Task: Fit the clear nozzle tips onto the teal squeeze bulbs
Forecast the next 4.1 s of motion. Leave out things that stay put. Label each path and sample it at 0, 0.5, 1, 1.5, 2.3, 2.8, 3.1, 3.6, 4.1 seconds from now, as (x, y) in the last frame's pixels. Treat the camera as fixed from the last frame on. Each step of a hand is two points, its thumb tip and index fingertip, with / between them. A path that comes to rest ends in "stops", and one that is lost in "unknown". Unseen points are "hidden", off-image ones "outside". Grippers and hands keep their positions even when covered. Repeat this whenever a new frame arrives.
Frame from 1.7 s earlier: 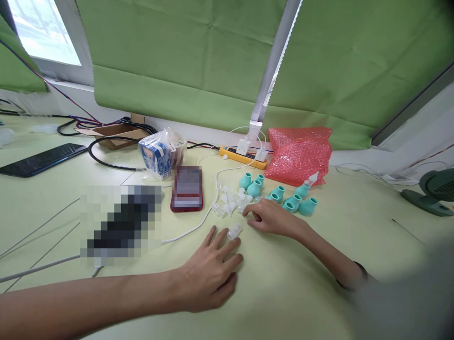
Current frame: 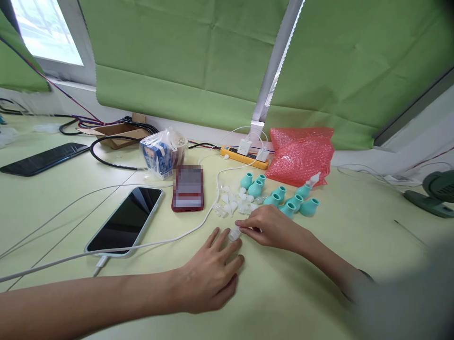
clear plastic nozzle tube: (235, 233) (236, 236) (237, 237) (236, 228) (226, 240) (226, 241) (227, 241) (231, 245) (234, 245)
left hand: (237, 279)/(244, 266) (237, 278)/(245, 265) (237, 282)/(246, 268) (234, 267)/(242, 256) (233, 246)/(220, 248) (232, 245)/(218, 250) (232, 248)/(219, 251) (233, 256)/(222, 259) (234, 257)/(228, 260)
right hand: (244, 228)/(237, 228) (246, 235)/(239, 231) (245, 235)/(237, 233) (244, 229)/(234, 222) (237, 240)/(230, 228) (236, 240)/(228, 226) (238, 241)/(231, 234) (243, 251)/(234, 232) (239, 240)/(231, 238)

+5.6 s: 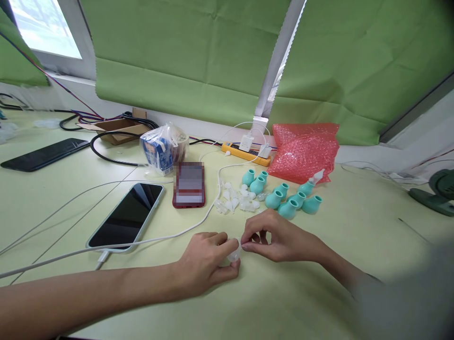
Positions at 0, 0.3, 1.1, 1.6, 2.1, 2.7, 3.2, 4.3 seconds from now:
clear plastic nozzle tube: (235, 252) (235, 248) (234, 248) (234, 249) (234, 248) (233, 248) (233, 246) (232, 243)
translucent white nozzle tip: hidden (249, 236) (243, 231) (245, 225) (244, 232) (238, 241) (237, 238) (238, 235)
right hand: (248, 249)/(245, 253) (248, 239)/(246, 242) (244, 233)/(243, 235) (248, 226)/(248, 228) (247, 239)/(243, 231) (242, 248)/(238, 242) (241, 241)/(242, 239) (237, 227)/(234, 241)

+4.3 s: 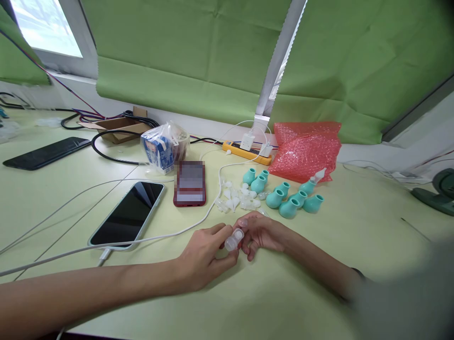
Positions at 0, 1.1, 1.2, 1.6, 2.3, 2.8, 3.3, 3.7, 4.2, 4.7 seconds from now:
clear plastic nozzle tube: (233, 241) (232, 243) (233, 243) (284, 190) (281, 188) (282, 188) (281, 188) (282, 188) (282, 187) (243, 228)
translucent white nozzle tip: (239, 233) (239, 236) (241, 235) (291, 184) hidden hidden hidden hidden hidden (249, 223)
teal squeeze bulb: (274, 198) (274, 198) (274, 198) (274, 198) (274, 198) (274, 198) (274, 198) (276, 199) (276, 199) (227, 242)
left hand: (233, 251)/(233, 251) (232, 254)/(231, 255) (233, 252)/(232, 250) (232, 250)/(237, 237) (232, 253)/(238, 246) (233, 255)/(239, 250) (234, 258)/(241, 253) (233, 258)/(241, 254) (233, 258)/(242, 254) (241, 249)/(238, 221)
right hand: (238, 225)/(235, 239) (236, 235)/(232, 241) (239, 236)/(234, 238) (285, 189)/(287, 189) (278, 185)/(294, 194) (281, 189)/(294, 196) (277, 189)/(295, 194) (279, 191)/(290, 196) (278, 190)/(295, 195) (247, 222)/(246, 227)

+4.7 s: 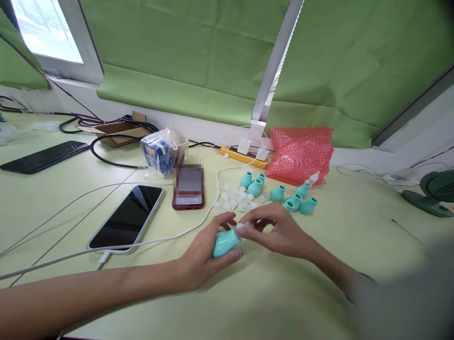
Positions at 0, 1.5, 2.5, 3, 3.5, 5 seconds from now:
clear plastic nozzle tube: (240, 230) (233, 229) (235, 234) (236, 239) (239, 237) (298, 180)
translucent white nozzle tip: (246, 225) (243, 225) (243, 231) (242, 236) (248, 235) (303, 176)
teal squeeze bulb: (225, 243) (216, 236) (217, 242) (220, 246) (220, 245) (290, 187)
left hand: (238, 250)/(236, 222) (235, 236)/(230, 236) (235, 243)/(233, 239) (236, 246)/(236, 238) (237, 247)/(236, 240) (226, 240)/(233, 233)
right hand: (244, 223)/(243, 228) (252, 231)/(244, 220) (247, 238)/(240, 225) (239, 233)/(237, 234) (241, 217)/(247, 225) (303, 170)/(304, 176)

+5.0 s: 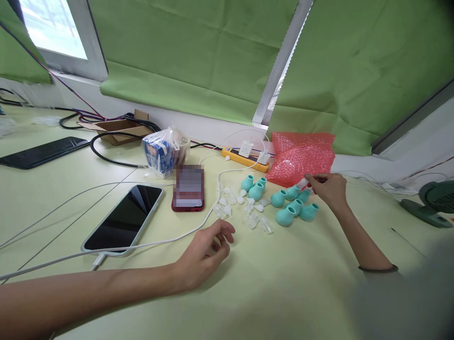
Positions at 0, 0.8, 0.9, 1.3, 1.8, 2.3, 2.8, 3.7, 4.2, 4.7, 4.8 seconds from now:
clear plastic nozzle tube: hidden hidden hidden hidden (238, 213) (231, 231) (231, 237) (229, 235) (228, 234) (226, 232) (226, 231)
clear plastic nozzle piece: (252, 220) (248, 224) (247, 224) (249, 231) (251, 247) stops
left hand: (227, 246)/(234, 239) (227, 246)/(233, 246) (227, 246)/(233, 246) (230, 239)/(233, 236) (229, 240)/(231, 240) (231, 237)/(232, 230) (231, 244)/(232, 237) (232, 241)/(234, 235) (234, 238)/(233, 234) (233, 234)/(232, 231) (233, 234)/(232, 231)
right hand: (305, 176)/(306, 181) (250, 216)/(240, 213) (249, 215)/(241, 215) (247, 219)/(243, 218) (244, 217)/(240, 211) (248, 227)/(238, 221) (253, 222)/(247, 224) (243, 234)/(235, 231) (242, 234)/(229, 233) (236, 240)/(225, 228) (235, 239)/(226, 229)

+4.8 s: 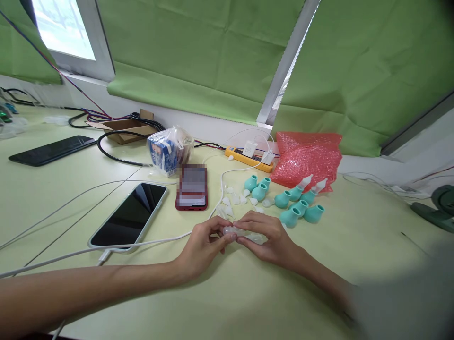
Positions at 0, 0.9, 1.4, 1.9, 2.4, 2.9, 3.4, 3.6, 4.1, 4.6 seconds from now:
teal squeeze bulb: (289, 217) (289, 217) (289, 217) (290, 217) (255, 218) (236, 241) (225, 233) (222, 234) (221, 236) (224, 239)
clear plastic nozzle tube: (230, 230) (232, 234) (230, 233) (230, 238) (232, 231) (232, 229) (245, 229) (242, 230) (240, 234) (239, 236)
translucent white nozzle tip: (237, 230) (242, 232) (239, 230) (241, 237) (242, 229) (243, 227) (255, 226) (253, 229) (247, 232) (244, 234)
left hand: (237, 234)/(236, 231) (238, 239)/(239, 233) (238, 237)/(236, 231) (235, 243)/(234, 237) (234, 238)/(239, 224) (237, 237)/(240, 223) (230, 240)/(235, 226) (240, 242)/(235, 228) (240, 244)/(235, 233) (238, 246)/(236, 238)
right hand: (239, 239)/(230, 228) (240, 231)/(236, 236) (258, 221)/(254, 209) (296, 214)/(294, 211) (265, 219)/(261, 213) (244, 237)/(237, 223) (257, 233)/(247, 224) (256, 237)/(245, 225) (249, 240)/(240, 233) (242, 240)/(242, 246)

